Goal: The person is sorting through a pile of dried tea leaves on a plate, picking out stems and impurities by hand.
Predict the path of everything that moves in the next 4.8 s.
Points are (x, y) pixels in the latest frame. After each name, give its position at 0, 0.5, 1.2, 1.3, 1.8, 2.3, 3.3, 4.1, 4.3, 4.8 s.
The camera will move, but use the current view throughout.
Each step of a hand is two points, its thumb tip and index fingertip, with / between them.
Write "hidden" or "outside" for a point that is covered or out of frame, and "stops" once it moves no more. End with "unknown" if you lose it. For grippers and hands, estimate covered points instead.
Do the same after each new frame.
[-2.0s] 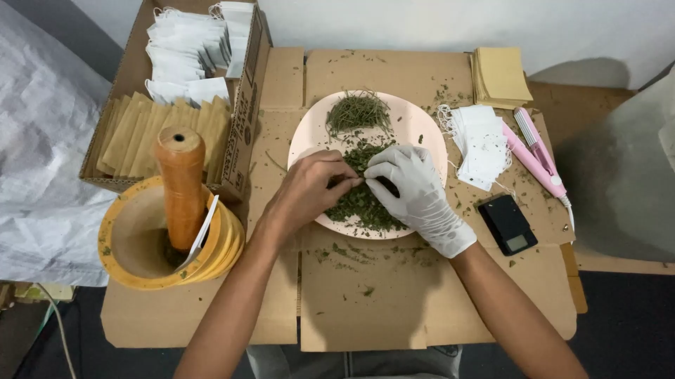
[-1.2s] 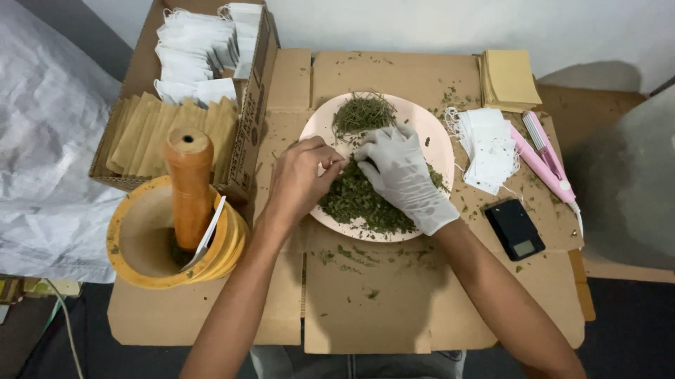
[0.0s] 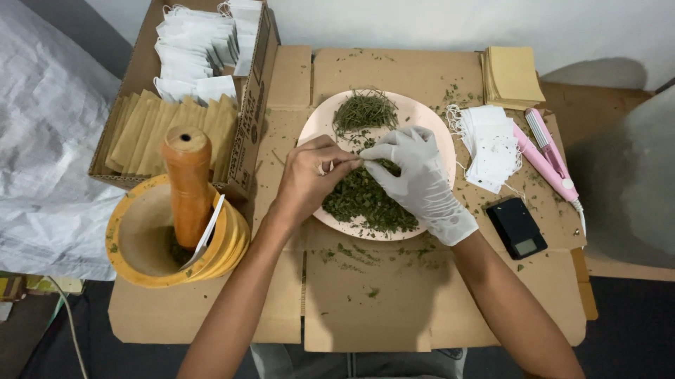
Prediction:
thin tea stem: (359, 158) (358, 157) (374, 123) (375, 104) hidden hidden hidden hidden hidden hidden
left hand: (354, 165)/(358, 159) (356, 158)/(354, 154) (348, 150)/(347, 136) (346, 152)/(344, 138) (359, 181)/(354, 172) (355, 163)/(355, 164) (365, 159)/(362, 163) (357, 185)/(354, 175) (356, 178)/(353, 174) (363, 169)/(350, 175)
right hand: (363, 160)/(363, 157) (358, 164)/(358, 159) (373, 124)/(372, 126) (374, 106)/(376, 111) (383, 120)/(383, 121) (364, 178)/(364, 158) (365, 166)/(368, 165) (374, 101)/(375, 101) (376, 124)/(378, 131) (383, 180)/(379, 166)

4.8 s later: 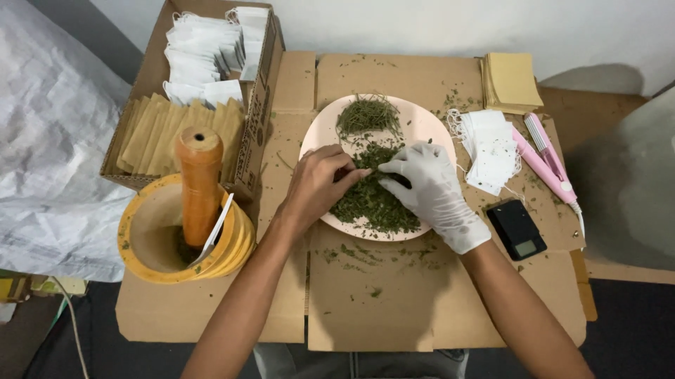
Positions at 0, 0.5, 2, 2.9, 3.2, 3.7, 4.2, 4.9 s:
left hand: (366, 171)/(354, 176) (361, 170)/(354, 171) (358, 164)/(366, 161) (357, 160)/(358, 158) (369, 164)/(368, 161) (377, 163)/(374, 160) (377, 158)/(379, 164) (376, 160)/(376, 157)
right hand: (385, 182)/(382, 168) (367, 183)/(361, 158) (380, 170)/(377, 164) (378, 175)/(378, 168) (377, 172)/(375, 164) (374, 174)/(375, 164) (367, 175)/(374, 167) (362, 177)/(362, 174)

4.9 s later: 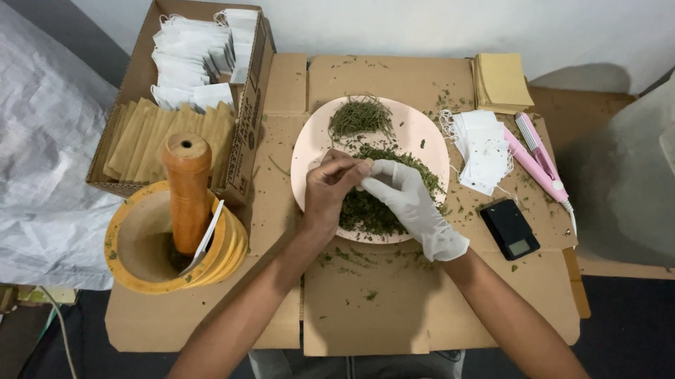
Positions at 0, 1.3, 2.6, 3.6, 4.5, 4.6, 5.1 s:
left hand: (367, 163)/(367, 160) (351, 158)/(357, 145) (362, 180)/(360, 172) (357, 169)/(357, 167) (362, 176)/(360, 177) (361, 174)/(362, 174) (355, 193)/(358, 183)
right hand: (354, 180)/(353, 177) (381, 163)/(376, 163) (367, 201)/(366, 162) (383, 126)/(385, 121) (381, 178)/(382, 154) (381, 185)/(380, 152) (388, 174)/(383, 157)

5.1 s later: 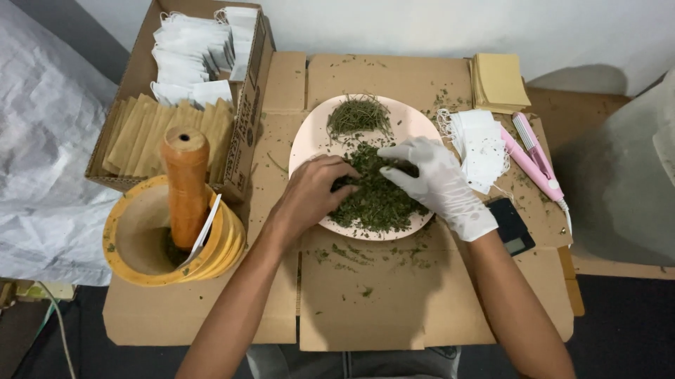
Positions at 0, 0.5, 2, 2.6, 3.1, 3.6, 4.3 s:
left hand: (353, 190)/(356, 180) (364, 181)/(368, 160) (344, 154)/(349, 151) (346, 154)/(344, 161) (365, 170)/(357, 167) (362, 174)/(364, 172) (348, 117)/(348, 119)
right hand: (386, 172)/(381, 155) (391, 185)/(383, 161) (347, 210)/(350, 205) (343, 213)/(344, 208) (363, 182)/(365, 177) (367, 176)/(368, 172) (373, 174)/(374, 166)

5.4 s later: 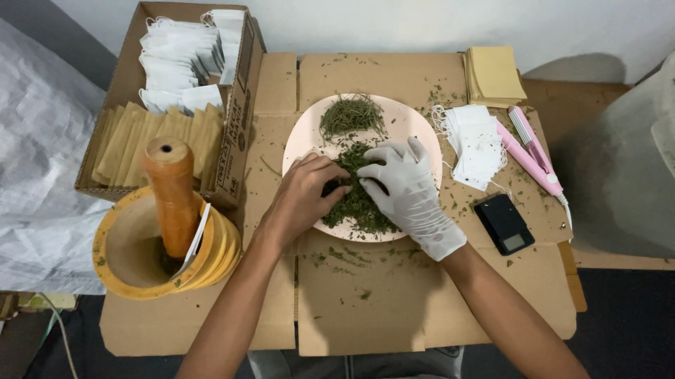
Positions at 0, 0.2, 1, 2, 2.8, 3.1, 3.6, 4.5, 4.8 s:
left hand: (347, 190)/(349, 179) (346, 187)/(348, 180) (345, 187)/(347, 181) (339, 173)/(340, 173) (338, 177)/(341, 175) (333, 172)/(336, 170) (347, 184)/(350, 181) (349, 176)/(354, 171) (355, 182)/(357, 176)
right hand: (360, 181)/(360, 174) (365, 176)/(358, 165) (358, 176)/(359, 172) (362, 183)/(362, 176) (372, 170)/(365, 158) (351, 189)/(349, 183) (362, 177)/(359, 169) (359, 176)/(360, 172) (357, 179)/(357, 174)

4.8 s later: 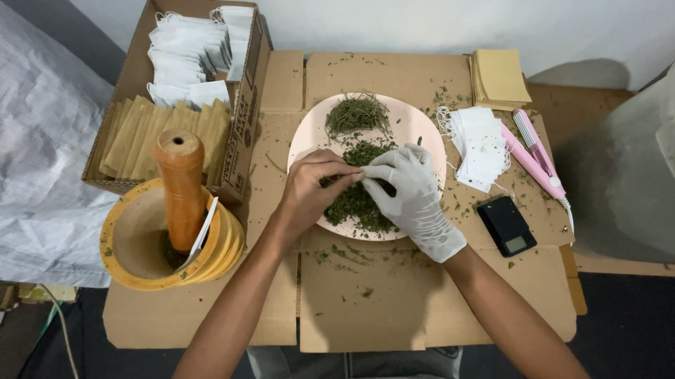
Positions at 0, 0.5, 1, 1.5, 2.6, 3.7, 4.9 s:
left hand: (360, 180)/(363, 174) (342, 129)/(336, 131) (317, 134)/(320, 103) (349, 193)/(348, 182) (363, 184)/(362, 181) (357, 178)/(360, 182) (346, 172)/(346, 172)
right hand: (362, 177)/(362, 172) (364, 173)/(365, 166) (350, 200)/(350, 169) (375, 175)/(369, 164) (369, 179)/(369, 175) (375, 170)/(368, 159) (366, 183)/(368, 178)

